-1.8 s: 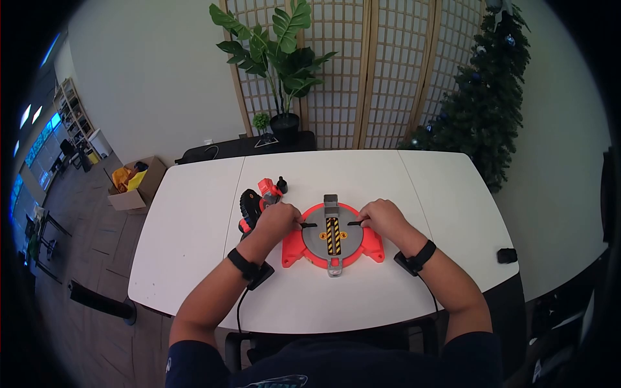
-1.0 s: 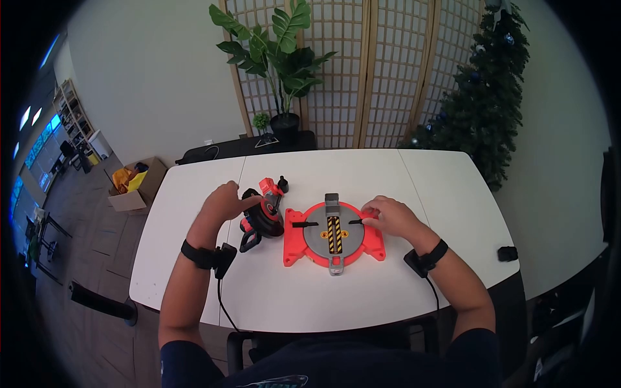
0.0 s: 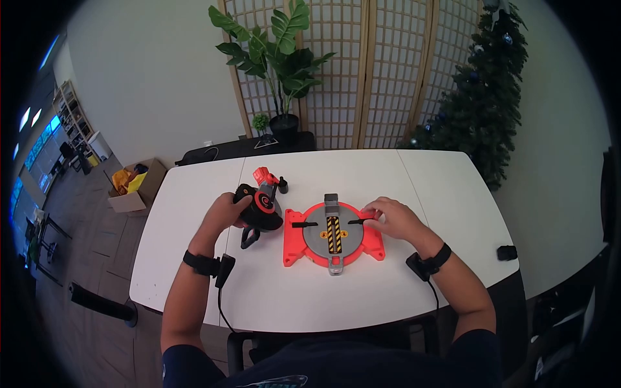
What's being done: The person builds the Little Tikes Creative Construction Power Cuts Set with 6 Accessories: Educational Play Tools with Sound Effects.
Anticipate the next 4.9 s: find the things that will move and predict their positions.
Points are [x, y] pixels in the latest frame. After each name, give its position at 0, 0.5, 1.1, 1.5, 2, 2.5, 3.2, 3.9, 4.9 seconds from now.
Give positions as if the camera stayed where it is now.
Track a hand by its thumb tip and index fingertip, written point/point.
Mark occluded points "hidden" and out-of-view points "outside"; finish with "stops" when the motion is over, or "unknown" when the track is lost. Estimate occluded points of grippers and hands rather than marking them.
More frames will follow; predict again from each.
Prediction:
black and orange toy saw head: [262, 207] [280, 197] [304, 180] [309, 174] [322, 177] [331, 195] [328, 195] [333, 193] [342, 177]
left hand: [249, 195]/[242, 208] [259, 186]/[258, 184] [273, 173]/[285, 183] [284, 174]/[299, 182] [300, 182]/[312, 191] [290, 187]/[271, 172] [296, 192]/[289, 184] [306, 194]/[298, 192] [329, 196]/[324, 179]
right hand: [367, 222]/[367, 211] [351, 216]/[353, 190] [329, 247]/[324, 222] [321, 224]/[321, 210] [333, 206]/[338, 198] [368, 185]/[375, 203] [348, 233]/[365, 206] [341, 224]/[367, 198] [343, 156]/[373, 163]

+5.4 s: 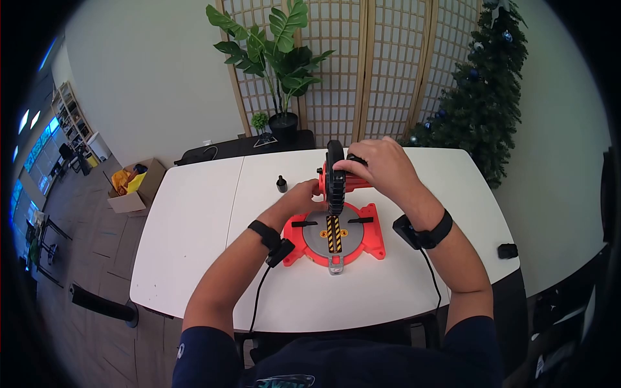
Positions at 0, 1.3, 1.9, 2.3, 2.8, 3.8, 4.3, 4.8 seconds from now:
black and orange toy saw head: [338, 178] [336, 179] [336, 187] [336, 190] [336, 190] [339, 198] [341, 206] [341, 216]
left hand: [328, 206]/[328, 188] [325, 205]/[327, 174] [324, 202]/[321, 182] [324, 203]/[321, 185] [324, 202]/[321, 185] [320, 207]/[321, 184] [309, 206]/[322, 184] [309, 204]/[325, 184]
right hand: [337, 165]/[355, 157] [337, 167]/[355, 161] [330, 170]/[355, 172] [329, 174]/[357, 176] [329, 174]/[357, 178] [338, 191]/[361, 193] [340, 212]/[360, 206] [343, 239]/[366, 226]

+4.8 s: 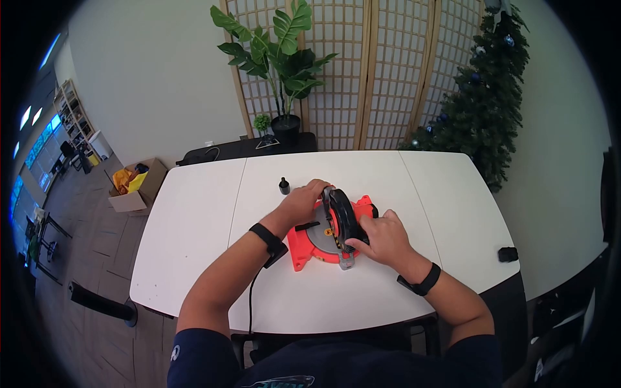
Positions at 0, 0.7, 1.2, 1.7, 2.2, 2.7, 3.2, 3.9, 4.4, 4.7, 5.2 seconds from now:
black and orange toy saw head: [344, 217] [346, 223] [346, 221] [345, 215] [344, 195] [340, 185] stops
small black screw knob: [284, 186] [284, 186] [284, 186] [284, 186] [284, 186] [284, 186] [284, 186] [284, 187] [278, 184] [284, 197] [321, 235]
left hand: [312, 206]/[329, 186] [315, 209]/[330, 186] [315, 207]/[329, 180] [313, 244]/[302, 210] [311, 257]/[295, 216] [308, 247]/[294, 206] [309, 241]/[292, 200] [283, 189]/[287, 178] [274, 177]/[274, 172] [282, 184]/[278, 183] [311, 230]/[311, 223]
right hand: [347, 240]/[369, 228] [347, 260]/[368, 238] [349, 258]/[369, 237] [361, 242]/[372, 225] [364, 195]/[368, 183] [357, 182]/[359, 171] [355, 180]/[357, 169] [361, 182]/[368, 161] [369, 187]/[379, 168] [355, 228]/[362, 222] [328, 253]/[327, 223]

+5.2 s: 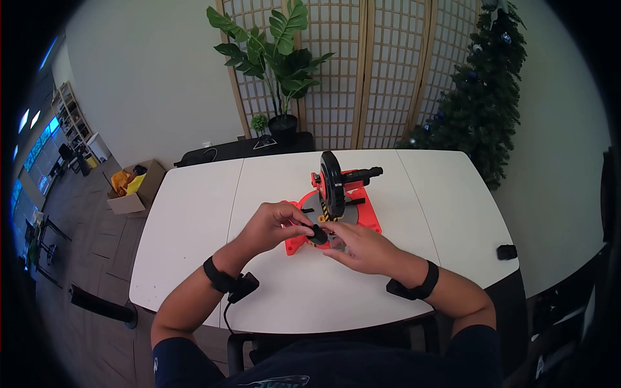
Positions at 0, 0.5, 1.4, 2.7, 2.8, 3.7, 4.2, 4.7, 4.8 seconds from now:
small black screw knob: [317, 234] [345, 246] [369, 213] [355, 247] [354, 251] [350, 259] stops
left hand: [308, 230]/[308, 223] [312, 246]/[310, 230] [293, 246]/[285, 209] [301, 245]/[291, 200] [301, 244]/[292, 200] [302, 241]/[295, 202] stops
right hand: [325, 252]/[323, 222] [345, 256]/[343, 239] [363, 209]/[362, 215] [351, 241]/[354, 243] [351, 243]/[353, 246] [344, 255]/[346, 260] stops

